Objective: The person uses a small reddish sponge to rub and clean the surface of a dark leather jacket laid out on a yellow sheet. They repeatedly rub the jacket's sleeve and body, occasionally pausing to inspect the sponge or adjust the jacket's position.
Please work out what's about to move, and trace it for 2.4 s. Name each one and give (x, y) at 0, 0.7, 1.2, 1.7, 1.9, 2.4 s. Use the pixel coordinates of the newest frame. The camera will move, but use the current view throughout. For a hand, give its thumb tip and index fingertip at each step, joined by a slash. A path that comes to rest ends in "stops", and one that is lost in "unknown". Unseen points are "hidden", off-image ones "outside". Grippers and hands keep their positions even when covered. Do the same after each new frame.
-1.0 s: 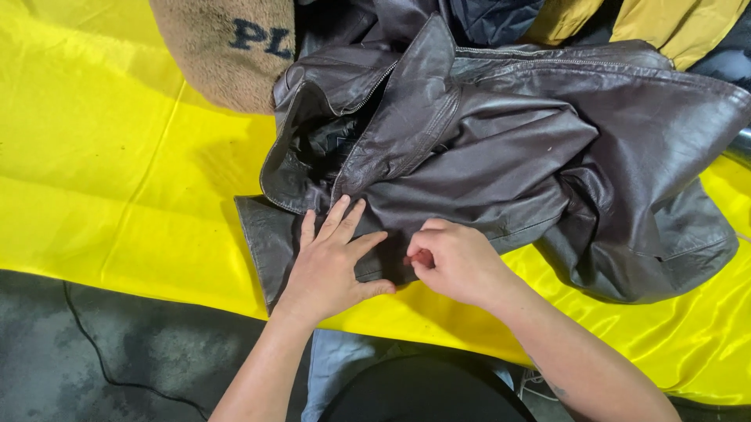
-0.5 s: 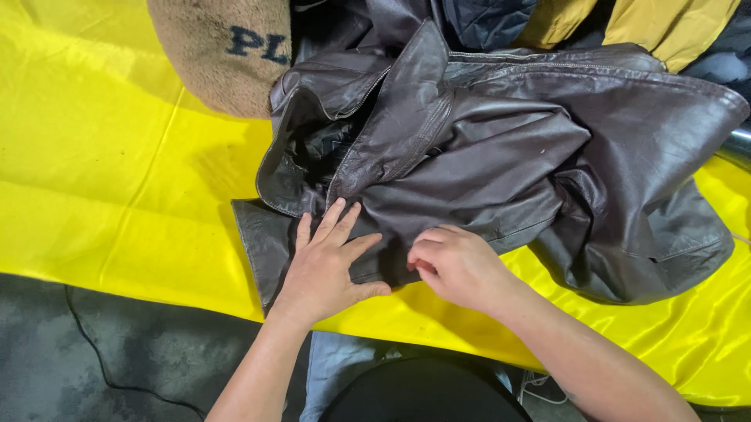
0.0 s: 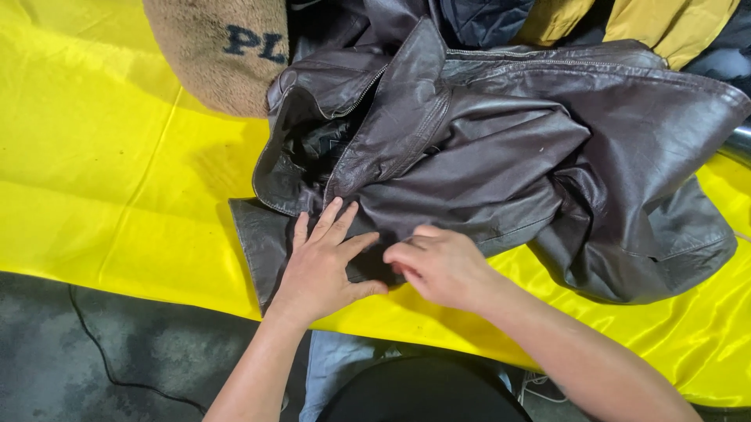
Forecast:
small reddish sponge: (398, 268) (416, 271) (397, 276) (389, 280) (418, 271) (398, 278)
right hand: (401, 269)/(391, 262) (421, 270)/(411, 268) (402, 275)/(397, 272) (392, 274)/(390, 273) (422, 270)/(418, 269) (404, 276)/(400, 275)

